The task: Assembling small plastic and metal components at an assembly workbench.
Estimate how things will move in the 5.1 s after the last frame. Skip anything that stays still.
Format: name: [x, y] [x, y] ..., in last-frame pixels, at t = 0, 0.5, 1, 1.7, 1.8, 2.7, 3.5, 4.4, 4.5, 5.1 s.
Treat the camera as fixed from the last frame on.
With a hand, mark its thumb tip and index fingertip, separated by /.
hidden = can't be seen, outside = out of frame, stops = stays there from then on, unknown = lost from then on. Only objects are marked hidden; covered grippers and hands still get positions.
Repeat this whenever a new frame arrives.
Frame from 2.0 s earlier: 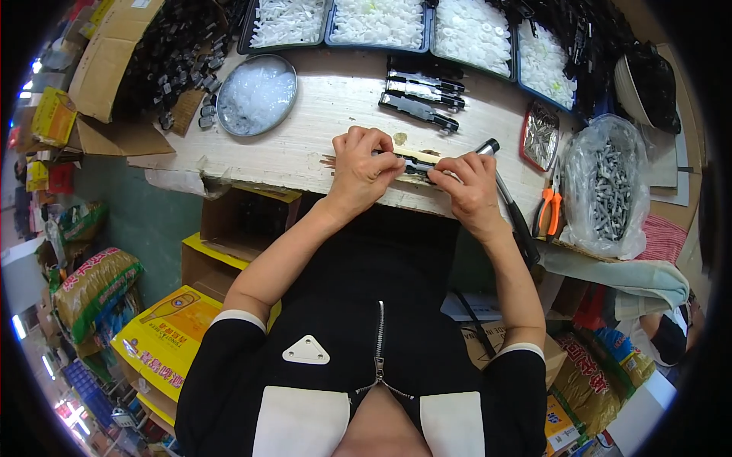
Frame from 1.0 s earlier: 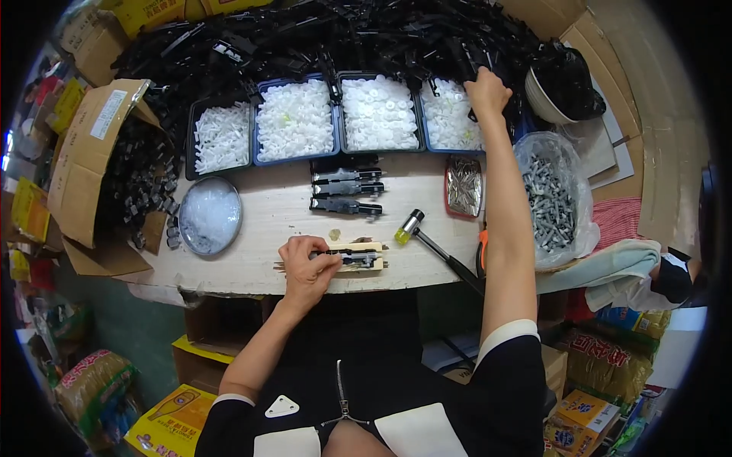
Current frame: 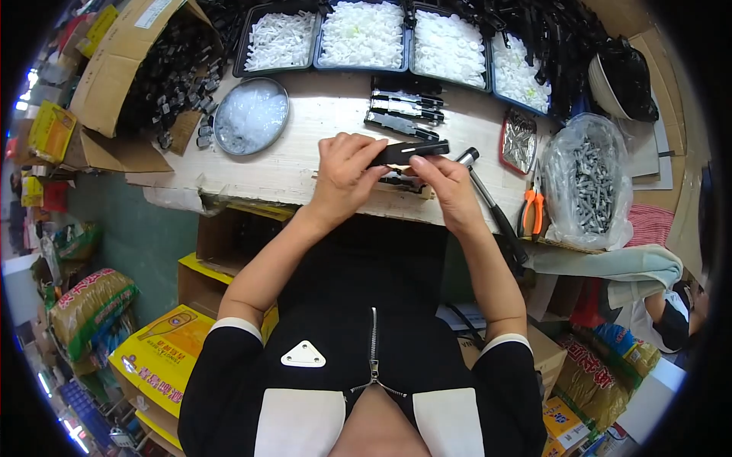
yellow-faced mallet with black handle: [494, 208] [494, 208] [491, 207] [482, 207] [470, 216] [462, 212] [446, 167] [492, 194] [491, 198] [490, 200]
black plastic housing cover: [406, 151] [393, 177] [392, 177] [391, 177] [391, 177] [389, 176] [387, 179] [389, 177] [388, 176] [411, 93]
black plastic housing base: [396, 178] [393, 183] [392, 182] [392, 183] [392, 182] [391, 180] [392, 183] [393, 182] [391, 181] [413, 99]
left hand: [383, 172]/[385, 144] [371, 185]/[381, 166] [358, 183]/[377, 164] [349, 177]/[386, 177] [350, 176]/[387, 178] [357, 171]/[385, 157] [380, 200]/[396, 181] [368, 182]/[383, 170] [366, 180]/[386, 169] [405, 98]/[405, 94]
right hand: [416, 161]/[406, 166] [468, 178]/[458, 179] [480, 183]/[478, 183] [470, 196]/[472, 186] [456, 202]/[458, 191] [435, 193]/[439, 185] [421, 147]/[419, 140] [479, 166]/[480, 157] [482, 176]/[484, 165] [457, 78]/[455, 72]

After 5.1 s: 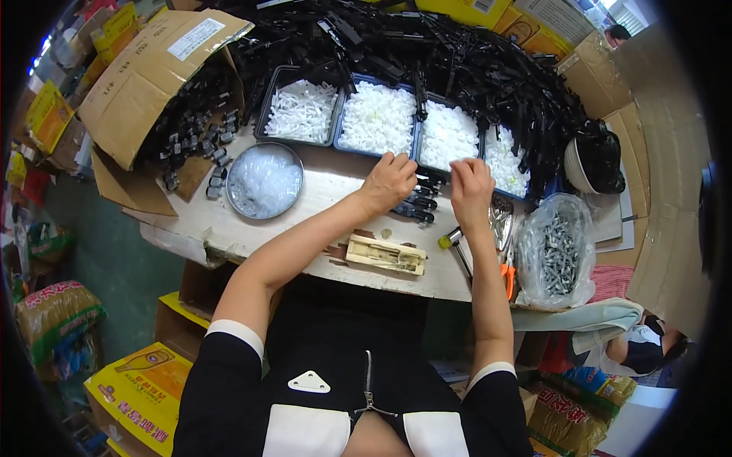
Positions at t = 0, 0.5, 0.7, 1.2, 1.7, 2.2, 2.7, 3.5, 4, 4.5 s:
black plastic housing base: hidden [427, 87] [468, 123] [392, 249] [397, 253] [382, 251] stops
small metal motor: hidden hidden [219, 188] [214, 194] [209, 208] [284, 221] [363, 245] stops
left hand: [408, 183]/[408, 179] [235, 170]/[234, 164] [200, 187]/[196, 182] [226, 198]/[217, 192] [219, 210]/[213, 203] [278, 220]/[281, 217] [365, 238]/[357, 237] [382, 142]/[371, 131] [385, 127]/[383, 119] [371, 113]/[380, 110]
right hand: [454, 170]/[454, 164] [429, 103]/[437, 103] [452, 124]/[466, 133] [374, 258]/[384, 253] [360, 271]/[361, 234] [379, 255]/[386, 224] [397, 260]/[402, 246] [495, 230]/[501, 224] [498, 220]/[497, 216] [499, 219]/[500, 214]

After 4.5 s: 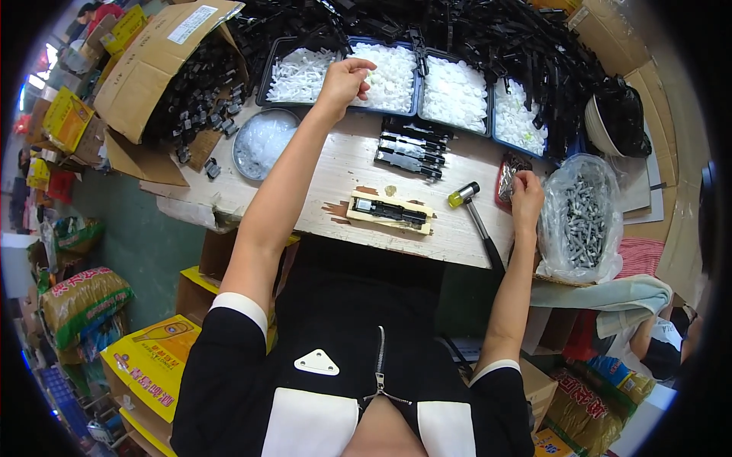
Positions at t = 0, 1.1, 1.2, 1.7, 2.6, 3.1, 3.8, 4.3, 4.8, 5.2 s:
small white plastic gear: [371, 71] [385, 208] [384, 208] [379, 202] [382, 202] [390, 206] hidden hidden hidden hidden
left hand: [368, 72]/[377, 68] [383, 211]/[388, 194] [382, 211]/[387, 193] [376, 204]/[383, 190] [381, 209]/[389, 196] [372, 197]/[375, 186] [374, 205]/[376, 196] [399, 163]/[396, 155] [440, 97]/[442, 94] [443, 112]/[445, 109]
right hand: [517, 179]/[518, 174] [392, 200]/[392, 197] [391, 201]/[390, 198] [394, 205]/[388, 193] [389, 206]/[390, 202] [395, 205]/[397, 203] [388, 206]/[389, 202] [452, 197]/[457, 196] [456, 206]/[460, 205] [456, 196]/[459, 191]

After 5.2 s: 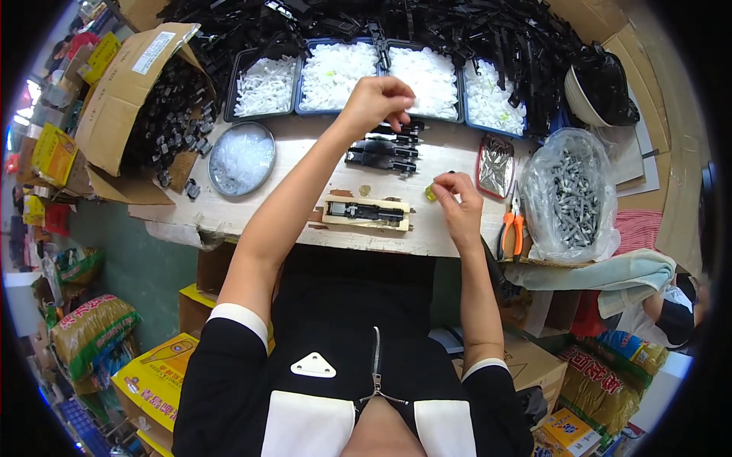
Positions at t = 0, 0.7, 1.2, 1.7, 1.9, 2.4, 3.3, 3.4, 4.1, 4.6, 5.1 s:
small white plastic gear: [409, 101] [401, 74] [378, 191] [371, 206] [367, 206] [375, 200] hidden hidden hidden hidden hidden
small white plastic gear: hidden hidden hidden hidden hidden hidden hidden hidden hidden [442, 143] [360, 205]
thin metal axle pin: hidden hidden [389, 184] [374, 198] [366, 203] [375, 196] hidden hidden hidden hidden hidden
thin metal axle pin: hidden hidden hidden hidden hidden hidden hidden hidden hidden [500, 160] [369, 197]
left hand: [411, 103]/[413, 100] [402, 79]/[405, 74] [375, 198]/[384, 185] [365, 207]/[372, 199] [359, 202]/[362, 201] [354, 197]/[353, 192] [361, 214]/[363, 203] [360, 212]/[363, 205] [480, 109]/[478, 102] [438, 143]/[442, 139] [355, 206]/[357, 199]
right hand: [434, 188]/[437, 183] [423, 180]/[425, 177] [400, 175]/[402, 166] [375, 193]/[377, 185] [368, 196]/[365, 187] [381, 203]/[381, 197] [389, 208]/[383, 201] [427, 193]/[423, 185] [493, 169]/[496, 163] [502, 166]/[501, 157] [381, 192]/[375, 189]

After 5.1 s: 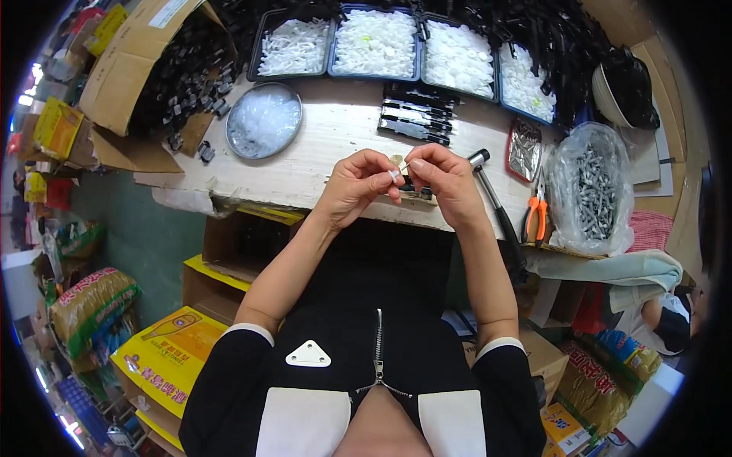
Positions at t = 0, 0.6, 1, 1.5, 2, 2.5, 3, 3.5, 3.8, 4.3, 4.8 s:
left hand: [389, 175]/[391, 168] [383, 180]/[383, 172] [381, 179]/[384, 172] [384, 173]/[388, 166] [390, 187]/[390, 182] [390, 187]/[390, 183] [392, 186]/[392, 180] [397, 188]/[400, 181] [395, 185]/[400, 169] [325, 35]/[329, 25] [278, 60]/[280, 53]
right hand: [417, 162]/[411, 160] [401, 166]/[395, 165] [396, 169]/[392, 167] [401, 177]/[402, 172] [408, 184]/[409, 182] [409, 184]/[407, 183] [451, 164]/[451, 161] [585, 194]/[590, 191] [576, 186]/[582, 181] [578, 196]/[582, 192] [585, 193]/[587, 192]

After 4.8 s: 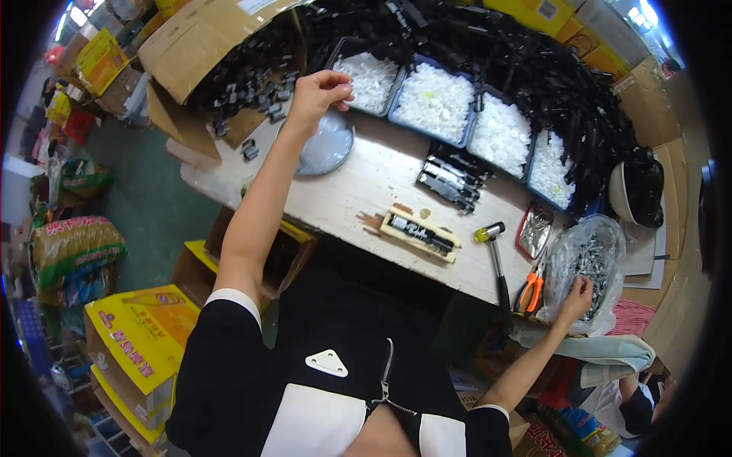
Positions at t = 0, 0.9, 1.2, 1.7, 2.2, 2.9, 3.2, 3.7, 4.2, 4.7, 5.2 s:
small white plastic rod: [350, 87] [303, 156] [383, 202] [412, 218] [411, 221] [412, 226] [411, 225] [423, 238] hidden hidden hidden
gray plastic lever: hidden [578, 271] [449, 242] [451, 234] [440, 239] [434, 237] [432, 237] [435, 243] [441, 241] [434, 239] [434, 239]
left hand: [348, 88]/[351, 82] [297, 157]/[297, 153] [371, 198]/[376, 191] [405, 221]/[412, 218] [404, 225]/[412, 222] [406, 225]/[413, 221] [405, 226]/[411, 222] [414, 241]/[422, 237] [418, 238]/[422, 224] stops
right hand: [580, 278]/[582, 278] [571, 265]/[576, 259] [453, 248]/[459, 237] [440, 245]/[450, 225] [442, 246]/[450, 234] [440, 247]/[448, 240] [436, 247]/[443, 241] [443, 249]/[445, 243] [459, 250]/[460, 249] [451, 246]/[453, 246] [449, 246]/[450, 246]

